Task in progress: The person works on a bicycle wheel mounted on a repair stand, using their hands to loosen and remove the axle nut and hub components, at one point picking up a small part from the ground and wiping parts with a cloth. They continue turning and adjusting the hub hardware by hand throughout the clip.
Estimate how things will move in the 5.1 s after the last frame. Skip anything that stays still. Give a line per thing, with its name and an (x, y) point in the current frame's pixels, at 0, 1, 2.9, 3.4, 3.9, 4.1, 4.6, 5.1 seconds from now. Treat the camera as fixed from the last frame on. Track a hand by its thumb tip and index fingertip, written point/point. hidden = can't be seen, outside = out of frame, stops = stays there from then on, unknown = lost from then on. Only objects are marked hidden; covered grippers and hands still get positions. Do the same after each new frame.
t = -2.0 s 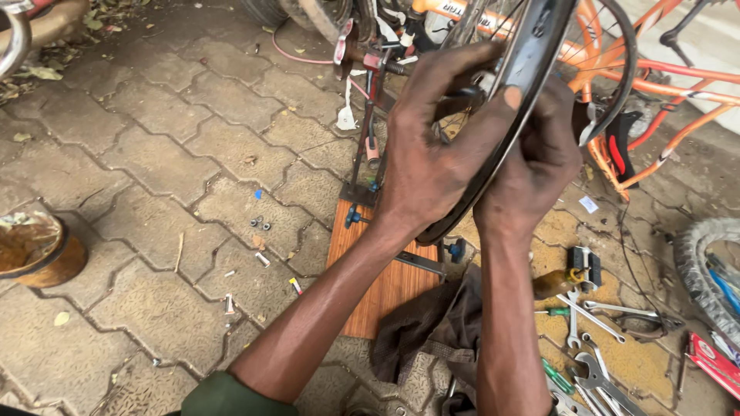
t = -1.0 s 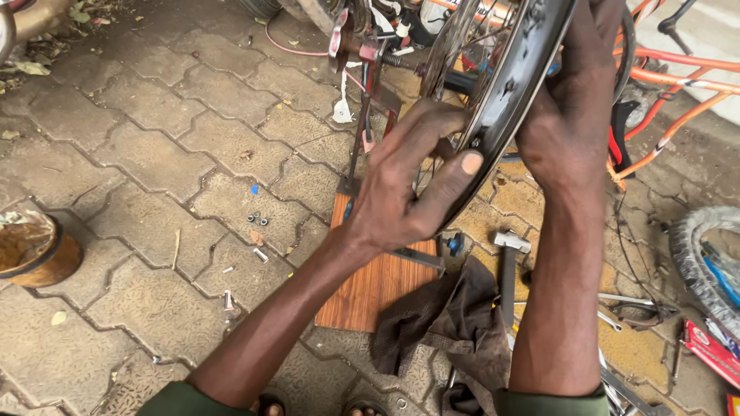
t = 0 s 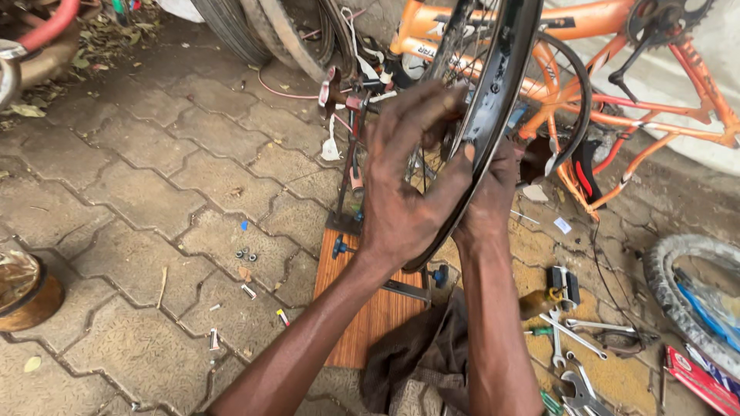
black spoked bicycle wheel: (476, 116) (462, 144) (416, 221) (419, 221) (415, 208) stops
left hand: (463, 163)/(449, 101) (446, 120)/(453, 156) (393, 227)/(381, 217) (405, 221)/(378, 231) (405, 228)/(377, 238) (399, 227)/(376, 236) (402, 225)/(370, 240) (402, 237)/(371, 245)
right hand: (466, 141)/(458, 147) (455, 169)/(463, 165) unknown

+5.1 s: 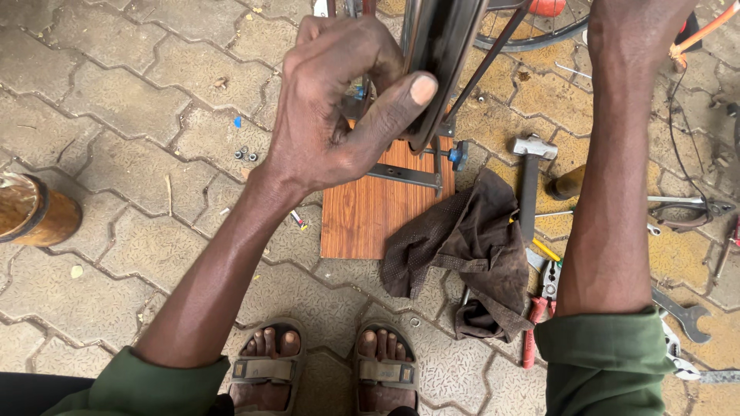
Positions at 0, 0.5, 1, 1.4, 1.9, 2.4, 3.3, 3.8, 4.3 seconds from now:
black spoked bicycle wheel: (442, 58) (433, 60) (427, 53) (422, 58) (421, 56) (443, 16) outside outside outside
round silver spoke key: hidden hidden hidden (549, 69) (485, 109) (468, 80) outside outside hidden
left hand: (426, 89)/(385, 109) (403, 141)/(402, 124) (393, 162)/(392, 114) (391, 167)/(387, 112) (393, 165)/(391, 108) (408, 137)/(408, 110) outside outside outside

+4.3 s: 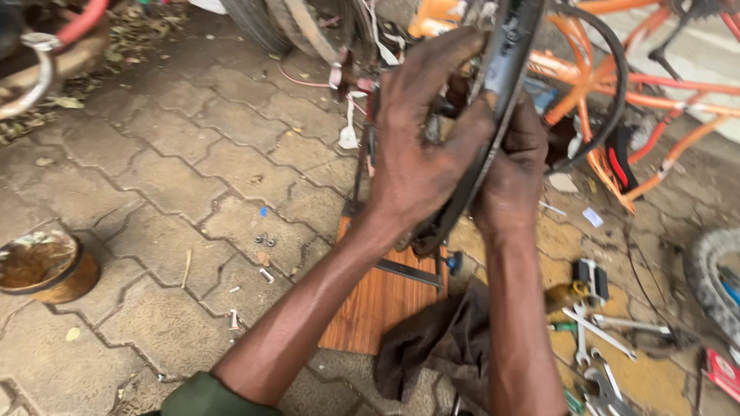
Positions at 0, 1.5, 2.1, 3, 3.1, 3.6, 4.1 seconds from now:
black spoked bicycle wheel: (486, 104) (484, 92) (491, 99) (490, 112) (487, 114) (490, 112) (478, 136)
left hand: (482, 107)/(472, 49) (444, 157)/(440, 120) (489, 105)/(475, 55) (487, 113)/(450, 64) (490, 110)/(454, 63) (467, 105)/(460, 74) (479, 64)/(493, 103)
right hand: (477, 122)/(490, 101) (483, 92)/(496, 85) (485, 121)/(485, 100) (474, 117)/(484, 70) (469, 121)/(483, 73) (477, 86)/(502, 100) (487, 122)/(499, 113)

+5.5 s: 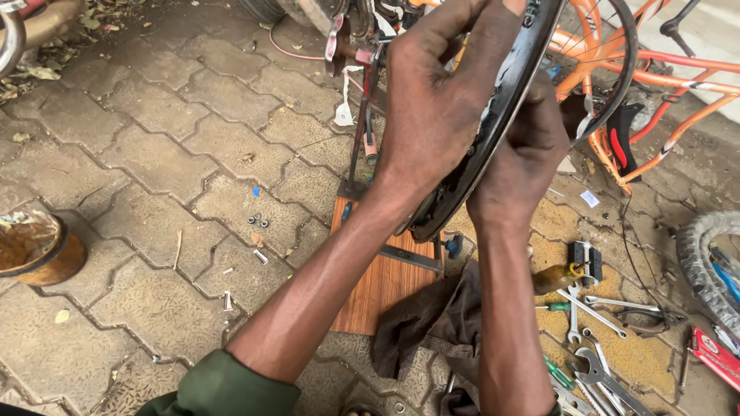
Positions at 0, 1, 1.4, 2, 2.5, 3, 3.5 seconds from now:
black spoked bicycle wheel: (488, 104) (471, 116) (457, 159) (433, 189) stops
round silver spoke key: hidden hidden (507, 248) (459, 328) (419, 316) (428, 321) (436, 326)
dark brown cloth: (434, 327) (434, 327) (434, 327) (437, 329) (413, 311) (408, 323) (404, 332)
left hand: (504, 20)/(509, 41) (455, 43)/(469, 26) (451, 173)/(462, 116) (274, 168)/(307, 168) (408, 288)/(412, 288) (424, 295)/(428, 285) (411, 290)/(409, 317)
right hand: (484, 101)/(503, 89) (479, 110)/(495, 103) (493, 251)/(492, 252) (452, 322)/(462, 323) (432, 317)/(429, 302) (440, 319)/(428, 303) (421, 318)/(421, 313)

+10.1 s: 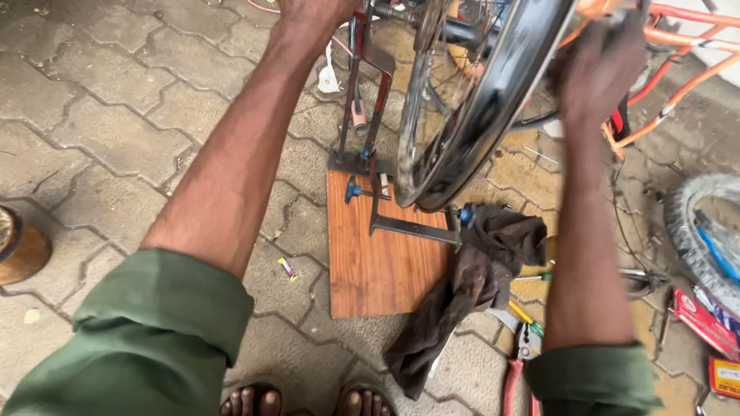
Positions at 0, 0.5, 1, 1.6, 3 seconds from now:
right hand: (615, 15)/(619, 11) (580, 31)/(582, 24) (584, 32)/(582, 40) (600, 20)/(588, 32) (604, 19)/(608, 9)

